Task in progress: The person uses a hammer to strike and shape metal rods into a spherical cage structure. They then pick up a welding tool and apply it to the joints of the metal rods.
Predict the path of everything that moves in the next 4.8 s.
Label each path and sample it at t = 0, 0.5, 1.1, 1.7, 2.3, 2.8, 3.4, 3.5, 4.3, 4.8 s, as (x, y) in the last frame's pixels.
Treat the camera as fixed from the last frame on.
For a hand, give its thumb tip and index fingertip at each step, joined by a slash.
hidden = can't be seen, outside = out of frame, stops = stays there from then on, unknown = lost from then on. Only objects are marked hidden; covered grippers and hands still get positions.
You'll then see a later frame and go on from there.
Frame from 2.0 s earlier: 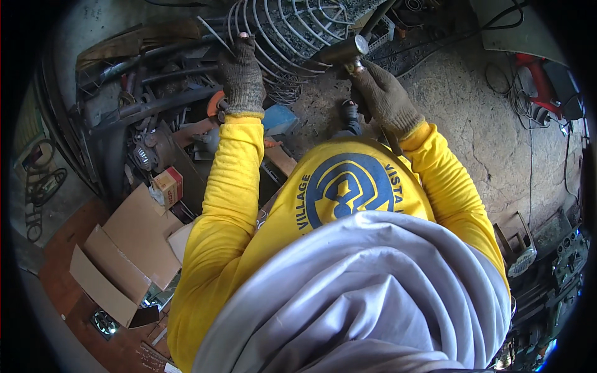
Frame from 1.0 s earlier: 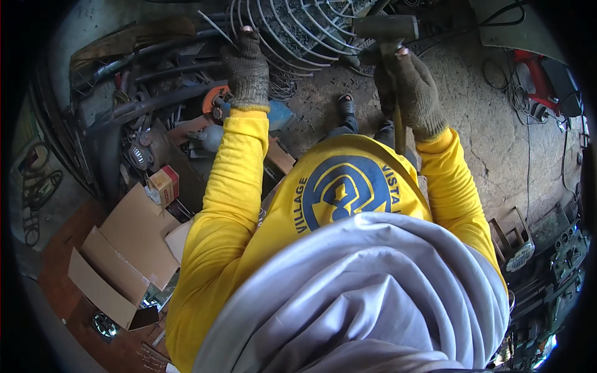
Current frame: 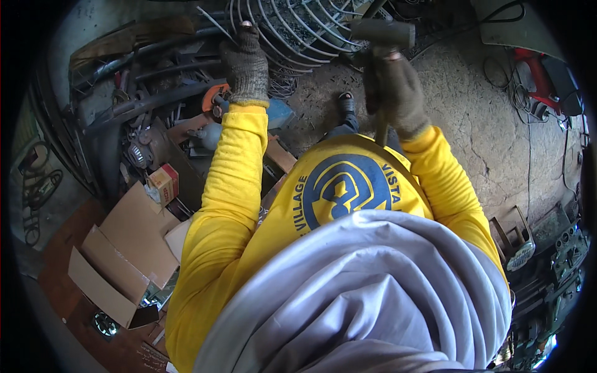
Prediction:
wire cage: (291, 28) (288, 24) (289, 25) (289, 20) (272, 27) (277, 27) (272, 30) (272, 31) (285, 34) (282, 41)
hammer: (382, 76) (367, 86) (376, 90) (439, 110) (433, 115) (436, 119) (435, 120) (435, 119) (434, 116) (433, 115)
short thin metal rod: (216, 24) (214, 27) (213, 28) (214, 31) (185, 67) (183, 65) (175, 73) (174, 73) (192, 55) (191, 57)
left hand: (245, 23)/(236, 44) (249, 21)/(237, 45) (243, 26)/(234, 42) (246, 34)/(243, 43) (203, 85)/(206, 65) (221, 75)/(210, 64) (210, 82)/(200, 60) (206, 84)/(200, 61) (237, 71)/(228, 63) (226, 69)/(220, 69)
right hand: (375, 49)/(355, 61) (362, 49)/(348, 67) (369, 64)/(354, 80) (445, 89)/(427, 92) (436, 92)/(420, 98) (437, 96)/(424, 102) (437, 96)/(426, 100) (438, 96)/(425, 101) (436, 92)/(423, 98) (433, 94)/(422, 99)

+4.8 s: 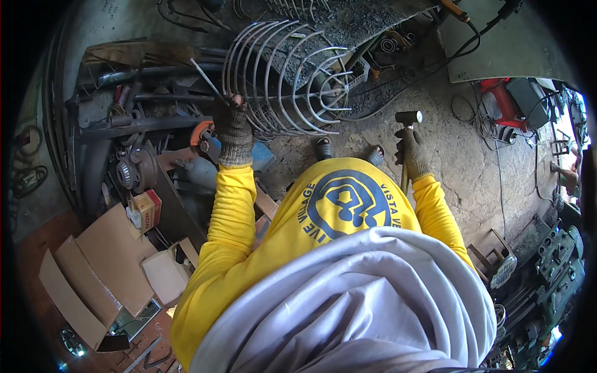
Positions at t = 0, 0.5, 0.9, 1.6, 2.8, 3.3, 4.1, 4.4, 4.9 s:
wire cage: (285, 78) (284, 81) (284, 76) (282, 78) (269, 82) (267, 88) (268, 79) (266, 75) (259, 75)
hammer: (407, 147) (405, 146) (407, 145) (403, 143) (402, 142) (405, 145) (414, 124) (409, 47) (385, 15)
short thin metal rod: (207, 78) (208, 83) (202, 86) (199, 86) (201, 101) (202, 109) (199, 93) (198, 89) (194, 84)
left hand: (236, 95)/(228, 95) (238, 103)/(234, 99) (236, 101)/(223, 94) (226, 103)/(219, 96) (229, 109)/(225, 106) (220, 107)/(230, 103) (224, 94)/(228, 93) (222, 90)/(225, 91) (216, 90)/(221, 89)
right hand: (406, 129)/(397, 135) (404, 129)/(395, 135) (404, 127)/(396, 133) (400, 126)/(393, 131) (398, 130)/(392, 137) (400, 130)/(394, 138) (403, 101)/(401, 103) (393, 30)/(404, 21) (370, 4)/outside

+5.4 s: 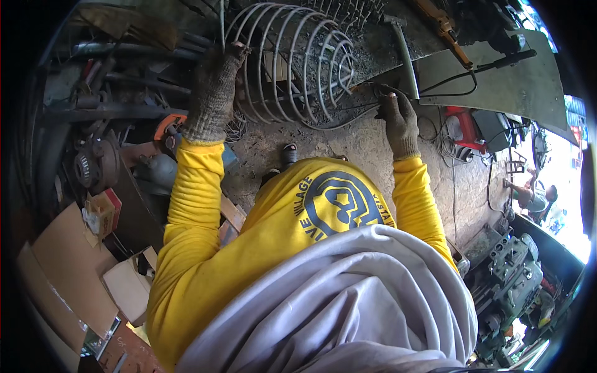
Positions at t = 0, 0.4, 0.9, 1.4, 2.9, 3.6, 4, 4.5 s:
wire cage: (289, 63) (312, 80) (316, 83) (325, 64) (345, 72) (319, 77) (328, 80) (331, 80)
short thin metal rod: (222, 26) (342, 35) (358, 47) (354, 11) (323, 9) (277, 9) (284, 13) (288, 11)
welding electrode holder with cable: (515, 58) (515, 58) (515, 58) (515, 58) (515, 58) (509, 58) (525, 66) (493, 66)
left hand: (238, 49)/(239, 53) (312, 47)/(320, 41) (346, 52)/(355, 55) (327, 30)/(331, 30) (315, 29)/(303, 27) (282, 37)/(266, 40) (295, 36)/(276, 41) (301, 34)/(281, 41)
right hand: (390, 91)/(383, 86) (414, 41)/(405, 29) (385, 58)/(378, 61) (428, 59)/(430, 53) (465, 76)/(469, 68) (486, 56)/(487, 59) (510, 63)/(506, 60) (485, 90)/(473, 81)

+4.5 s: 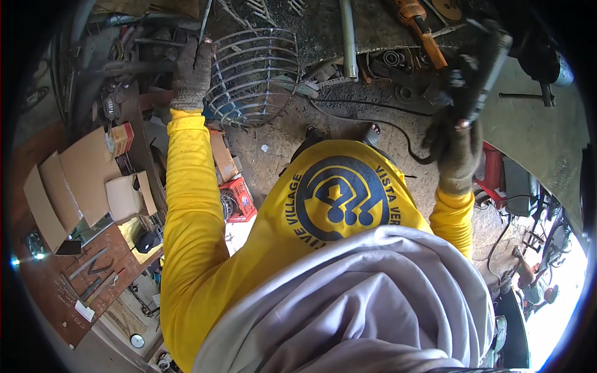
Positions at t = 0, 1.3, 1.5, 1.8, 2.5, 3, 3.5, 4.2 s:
wire cage: (252, 76) (264, 69) (271, 66) (270, 66) (260, 46) (262, 30) (274, 16) (259, 26)
short thin metal rod: (205, 21) (218, 23) (206, 24) (190, 26) (156, 35) (167, 34) (173, 29) (181, 22)
welding electrode holder with cable: (480, 79) (367, 95) (366, 98) (365, 95) (384, 89) (398, 91) (429, 99) hidden
left hand: (208, 42)/(207, 45) (224, 31)/(220, 32) (231, 31)/(224, 26) (233, 30)/(233, 24) (184, 59)/(176, 32) (203, 30)/(194, 27) (203, 32)/(215, 27) (206, 35)/(198, 33)
right hand: (460, 119)/(451, 102) (373, 127)/(372, 120) (371, 129)/(371, 123) (370, 125)/(370, 121) (385, 119)/(384, 113) (396, 121)/(393, 116) (400, 126)/(414, 112) (569, 105)/(565, 102)

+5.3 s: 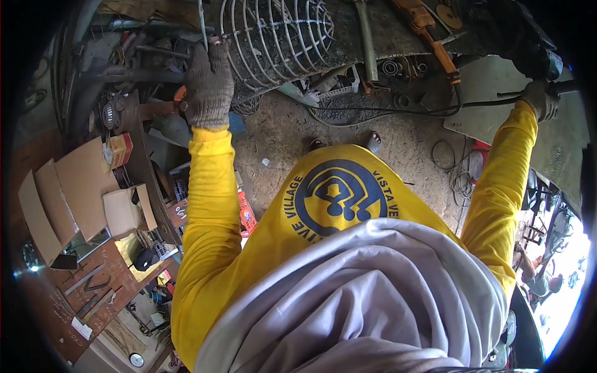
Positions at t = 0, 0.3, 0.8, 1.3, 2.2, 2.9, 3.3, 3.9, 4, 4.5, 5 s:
wire cage: (277, 39) (278, 34) (278, 34) (278, 34) (278, 34) (287, 46) (296, 44) (288, 45) stops
short thin metal rod: (202, 24) (237, 38) (284, 54) (306, 41) (286, 43) (276, 45) (280, 44) (267, 40) (270, 43) (279, 42) (280, 42)
welding electrode holder with cable: (560, 89) (557, 86) (552, 92) (503, 100) stops
left hand: (224, 42)/(207, 48) (238, 67)/(226, 59) (257, 81)/(260, 60) (261, 72)/(281, 47) (229, 67)/(254, 46) (237, 62)/(243, 44) (246, 56)/(244, 40) (235, 54)/(235, 38) (237, 56)/(237, 39) (250, 61)/(251, 44) (250, 61)/(255, 43)
right hand: (535, 71)/(543, 78) (533, 78)/(543, 85) (533, 87)/(546, 103) (480, 95)/(495, 95) (345, 99)/(348, 82) (321, 85)/(324, 77) (320, 82)/(322, 74) (323, 69)/(317, 67) (324, 69)/(316, 68) (336, 67)/(318, 69) (335, 64)/(319, 66)

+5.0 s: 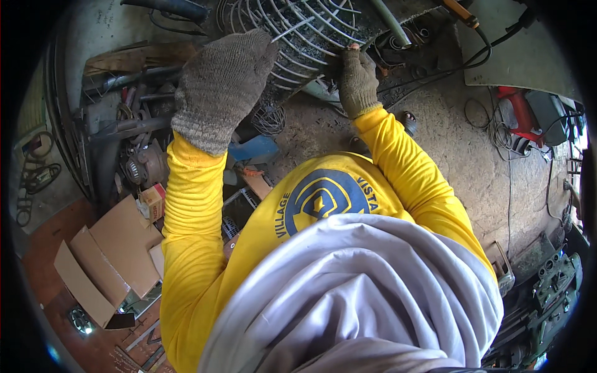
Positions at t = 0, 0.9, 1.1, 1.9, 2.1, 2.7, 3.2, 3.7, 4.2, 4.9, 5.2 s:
wire cage: (298, 35) (300, 37) (295, 37) (288, 44) (284, 44) (284, 44) (280, 46) (286, 47) (288, 43) (272, 39) (278, 36)
short thin metal rod: (292, 30) (302, 15) (305, 11) (288, 21) (295, 21) (293, 22) (283, 27) (284, 21) (289, 19) hidden hidden
left hand: (268, 58)/(266, 39) (273, 12)/outside outside outside outside outside outside outside outside (241, 39)/(234, 38) (235, 30)/(233, 37)
right hand: (352, 45)/(336, 54) (342, 50)/(330, 57) (339, 51)/(326, 59) (332, 53)/(324, 59) (333, 53)/(322, 60) (333, 53)/(318, 60) (332, 53)/(314, 65) (325, 65)/(315, 71) (344, 37)/(347, 34) (371, 85)/(372, 79) (378, 88)/(379, 82)

